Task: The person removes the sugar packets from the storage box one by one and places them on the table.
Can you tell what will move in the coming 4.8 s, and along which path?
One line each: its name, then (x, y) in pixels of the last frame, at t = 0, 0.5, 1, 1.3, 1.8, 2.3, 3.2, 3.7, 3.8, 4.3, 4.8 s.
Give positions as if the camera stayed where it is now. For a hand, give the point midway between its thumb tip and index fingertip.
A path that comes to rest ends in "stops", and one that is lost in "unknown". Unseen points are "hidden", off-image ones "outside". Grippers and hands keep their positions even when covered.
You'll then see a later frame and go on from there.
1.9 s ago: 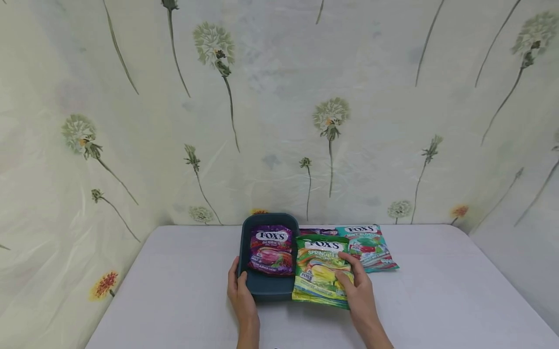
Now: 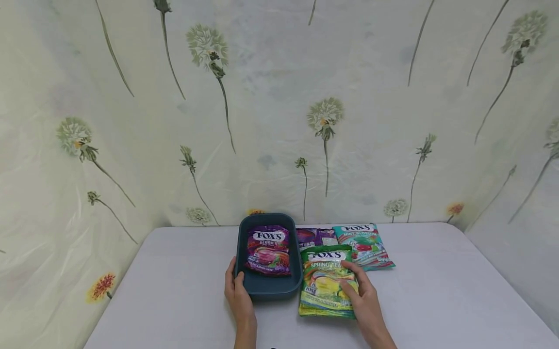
right hand: (348, 265) (346, 270) (346, 273) (345, 273) (343, 272) (337, 251) (286, 252) (282, 248) (282, 248) (279, 242) (279, 239)

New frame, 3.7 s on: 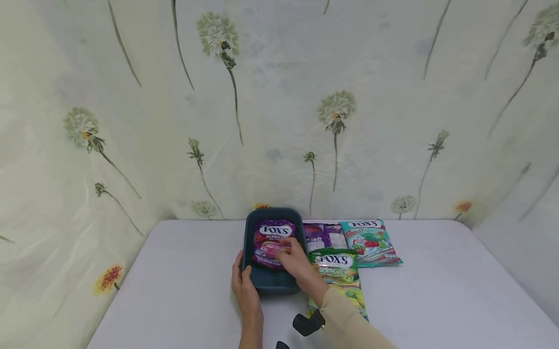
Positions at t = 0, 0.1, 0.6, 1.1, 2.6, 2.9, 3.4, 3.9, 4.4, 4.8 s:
purple Fox's Berries candy packet: (274, 243) (275, 243) (272, 240) (272, 238) (274, 237) (274, 238) (277, 238) (282, 239) (284, 241) (287, 241)
right hand: (289, 244) (289, 243) (286, 238) (286, 235) (292, 234) (293, 234) (296, 234) (301, 235) (305, 236) (308, 238)

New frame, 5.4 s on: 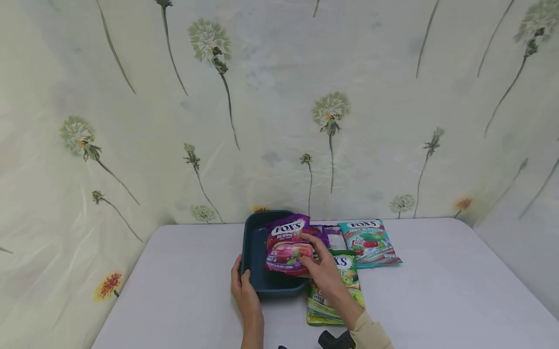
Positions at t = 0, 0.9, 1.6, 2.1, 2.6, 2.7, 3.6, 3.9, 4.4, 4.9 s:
purple Fox's Berries candy packet: (290, 245) (296, 247) (303, 249) (308, 250) (314, 250) (315, 250) (331, 253) (335, 253) (345, 257) (360, 263)
right hand: (311, 242) (319, 244) (326, 246) (332, 247) (340, 247) (342, 247) (359, 249) (364, 250) (375, 255) (389, 261)

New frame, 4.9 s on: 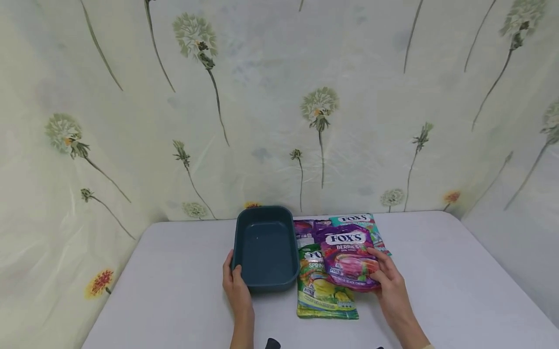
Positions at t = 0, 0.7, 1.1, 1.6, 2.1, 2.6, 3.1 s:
purple Fox's Berries candy packet: (349, 257) (359, 265) (366, 267) (373, 270) (374, 273) stops
right hand: (378, 255) (387, 261) (395, 264) (402, 268) (395, 271) (388, 272) (391, 268)

